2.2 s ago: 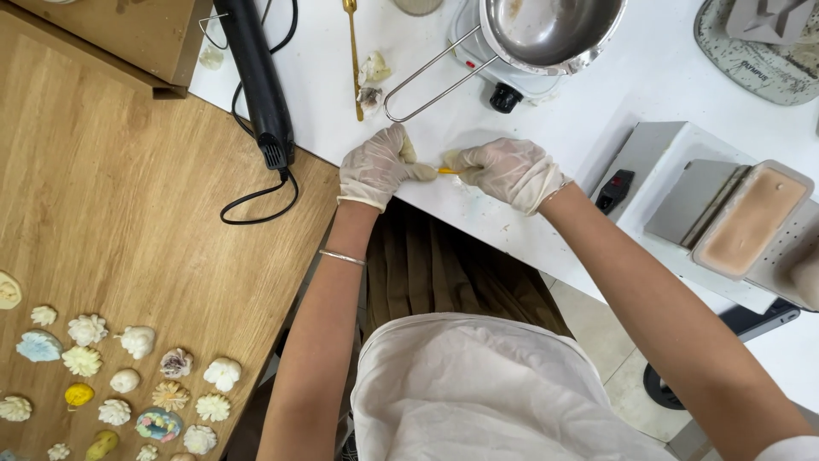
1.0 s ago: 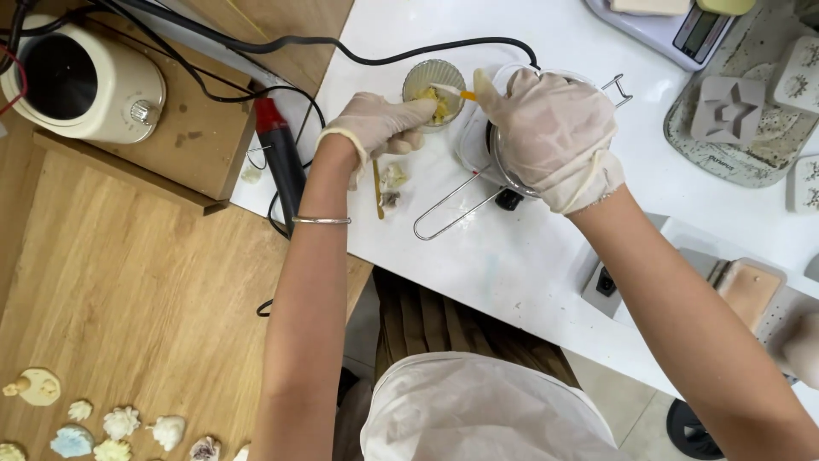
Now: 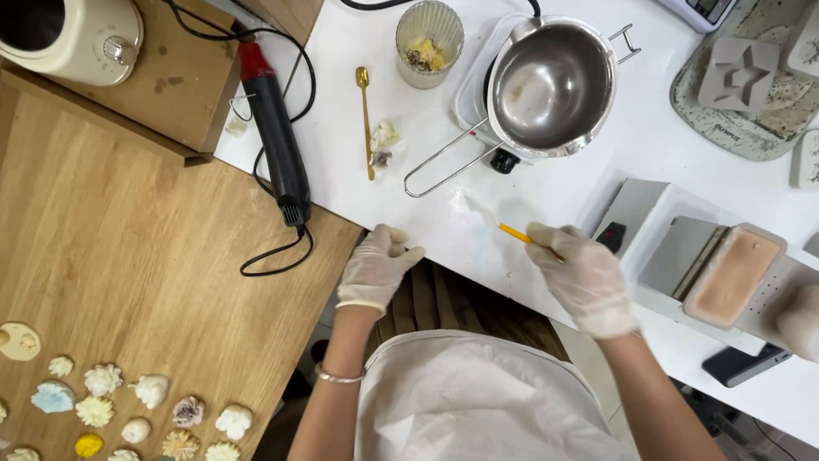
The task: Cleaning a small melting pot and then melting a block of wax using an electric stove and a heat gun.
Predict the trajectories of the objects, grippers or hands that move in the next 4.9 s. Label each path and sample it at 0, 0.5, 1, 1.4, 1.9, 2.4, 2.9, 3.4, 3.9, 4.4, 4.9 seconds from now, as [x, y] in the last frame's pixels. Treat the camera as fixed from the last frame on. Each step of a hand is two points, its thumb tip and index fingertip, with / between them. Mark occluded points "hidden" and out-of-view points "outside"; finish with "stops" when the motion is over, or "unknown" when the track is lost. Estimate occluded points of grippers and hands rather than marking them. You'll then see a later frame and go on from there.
yellow-handled scraper tool: [517, 234] [464, 244] [462, 254] [494, 171] [452, 56] [452, 77] [468, 65] [452, 67] [557, 188] [585, 290] [553, 287]
steel melting pot with wire handle: [550, 87] [550, 87] [550, 87] [550, 87] [550, 87] [550, 87] [550, 87] [550, 87] [550, 87] [553, 90] [544, 102]
left hand: [421, 249]/[403, 241] [432, 250]/[405, 240] [441, 260]/[403, 245] [411, 152]/[383, 160] [447, 78]/outside [445, 71]/outside [443, 76]/outside [445, 63]/outside [427, 66]/outside [489, 166]/[486, 177] [484, 174]/[475, 175]
right hand: [532, 244]/[530, 233] [470, 250]/[472, 243] [475, 263]/[468, 249] [531, 188]/[514, 171] [469, 76]/[474, 66] [466, 117]/[461, 113] [497, 80]/[499, 92] [484, 86]/[486, 83] [565, 213]/[573, 186] [584, 311]/[591, 291] [557, 298]/[562, 280]

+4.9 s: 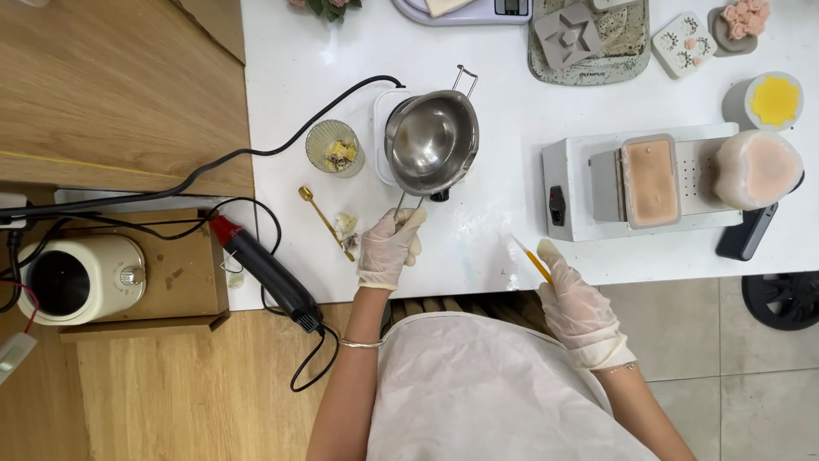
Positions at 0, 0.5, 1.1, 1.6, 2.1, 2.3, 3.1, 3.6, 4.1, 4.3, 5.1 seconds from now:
yellow-handled scraper tool: [539, 266] [504, 218] [471, 238] [459, 257] [459, 257] hidden hidden hidden hidden hidden hidden
steel melting pot with wire handle: [431, 142] [417, 137] [415, 126] [384, 124] [384, 124] [384, 124] hidden hidden hidden hidden hidden
left hand: [424, 214]/[422, 218] [408, 208]/[414, 223] [403, 198]/[415, 219] [376, 232]/[322, 191] [536, 257]/[543, 211] [663, 294]/[661, 235] outside outside outside outside outside
right hand: [548, 273]/[544, 256] [506, 247]/[514, 219] [466, 271]/[470, 238] [502, 302]/[496, 278] outside/[757, 431] outside/[766, 418] outside outside outside outside outside

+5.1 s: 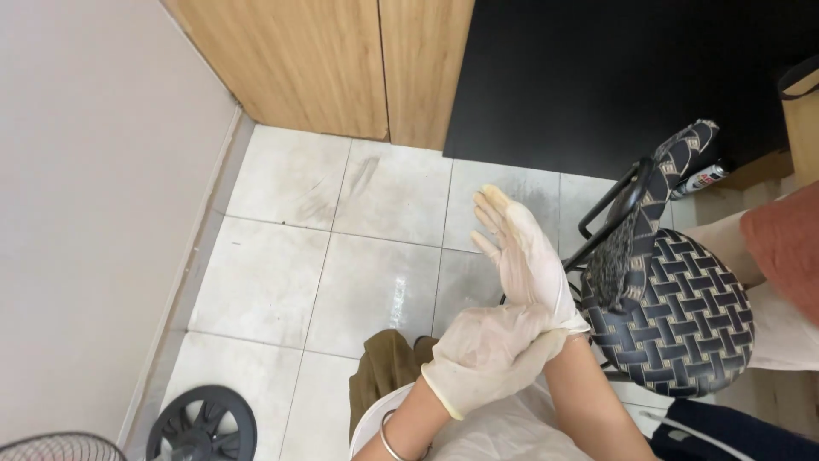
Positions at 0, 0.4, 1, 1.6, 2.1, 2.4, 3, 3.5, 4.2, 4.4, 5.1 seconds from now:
white embossed paper napkin: hidden hidden hidden hidden hidden hidden hidden hidden [730, 87] [642, 127] [428, 120]
left hand: [557, 340]/[537, 338] [412, 243]/[423, 260] [369, 178]/[370, 165] [504, 95]/[522, 92] [621, 46]/[639, 40] outside outside outside [601, 47]/[611, 29] [531, 90]/[547, 90] [423, 134]/[414, 101]
right hand: [519, 208]/[489, 190] [460, 191]/[446, 180] [445, 160]/[444, 156] [601, 107]/[598, 102] outside outside outside outside [752, 92]/[758, 84] [676, 120]/[678, 112] [444, 95]/[451, 70]

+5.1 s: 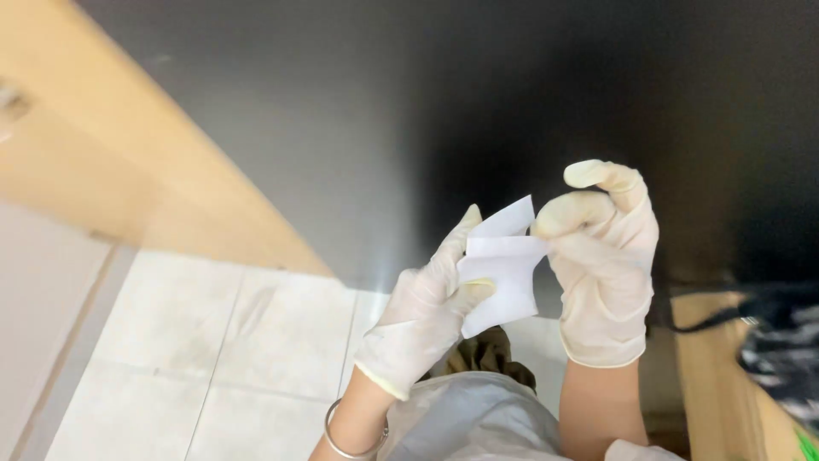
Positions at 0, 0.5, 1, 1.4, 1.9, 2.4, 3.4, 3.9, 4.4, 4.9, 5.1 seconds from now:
white embossed paper napkin: [502, 266] [139, 324] outside outside hidden hidden hidden hidden hidden hidden hidden
left hand: [485, 285]/[469, 210] [67, 406]/[65, 377] outside unknown
right hand: [553, 230]/[577, 180] [29, 406]/outside outside outside unknown

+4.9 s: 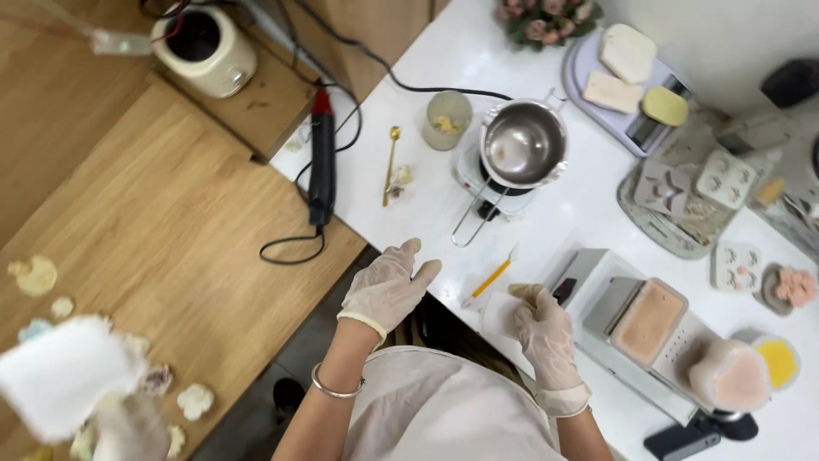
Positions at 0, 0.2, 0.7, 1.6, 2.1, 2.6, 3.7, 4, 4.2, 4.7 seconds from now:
steel melting pot with wire handle: [523, 143] [523, 143] [523, 143] [523, 143] [523, 143] [523, 143] [523, 143] [523, 143] [523, 143] [536, 131]
white embossed paper napkin: [504, 315] [507, 316] [507, 276] [384, 175] [361, 176] hidden [355, 188] stops
stack of white square wipes: [67, 376] [67, 376] [284, 159] [276, 178] [270, 158] [275, 149] [278, 182] stops
single white square wipe: hidden hidden hidden hidden hidden hidden [227, 178] [319, 208] [421, 257] [537, 261]
left hand: [433, 261]/[408, 237] [411, 257]/[386, 244] [302, 181]/[209, 152] [273, 195]/[245, 143] [263, 178]/[241, 135] [258, 179]/[240, 142] [208, 173]/[218, 165] [306, 198]/[309, 189] [397, 213]/[403, 205] [518, 181]/[506, 194]
right hand: [520, 307]/[513, 298] [509, 285]/[501, 287] [496, 262]/[505, 243] [389, 155]/[395, 156] [356, 173]/[360, 164] [265, 152]/[265, 153] [286, 154]/[285, 152] [322, 200]/[329, 186] [429, 248]/[429, 239] [534, 274]/[546, 257]

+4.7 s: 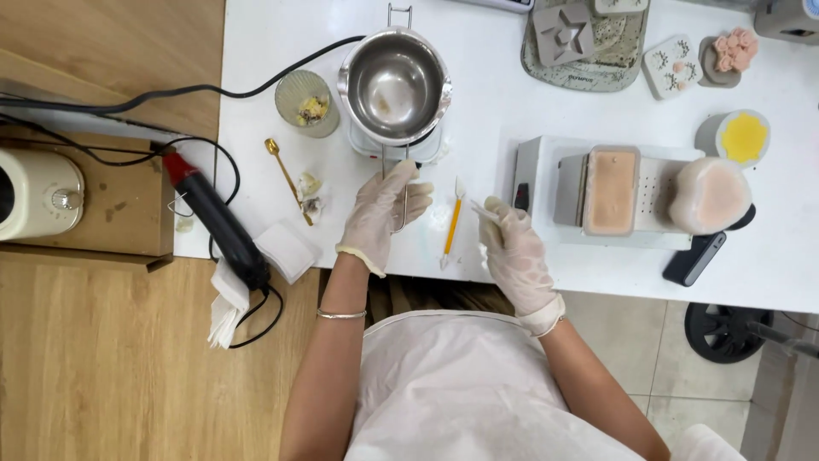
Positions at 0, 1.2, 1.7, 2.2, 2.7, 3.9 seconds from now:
steel melting pot with wire handle: [394, 87] [285, 68] [226, 134] [245, 131] [236, 146] [250, 129]
single white square wipe: [484, 214] [462, 197] [424, 165] [236, 39] [262, 119] hidden
left hand: [407, 164]/[411, 172] [293, 172]/[317, 206] [210, 226]/[216, 289] [222, 238]/[225, 309] [241, 241]/[238, 302] [273, 228]/[288, 287]
right hand: [489, 228]/[490, 204] [460, 221]/[482, 177] [440, 180]/[445, 166] [290, 166]/[288, 119] [286, 203]/[255, 160] [304, 107]/[275, 97]

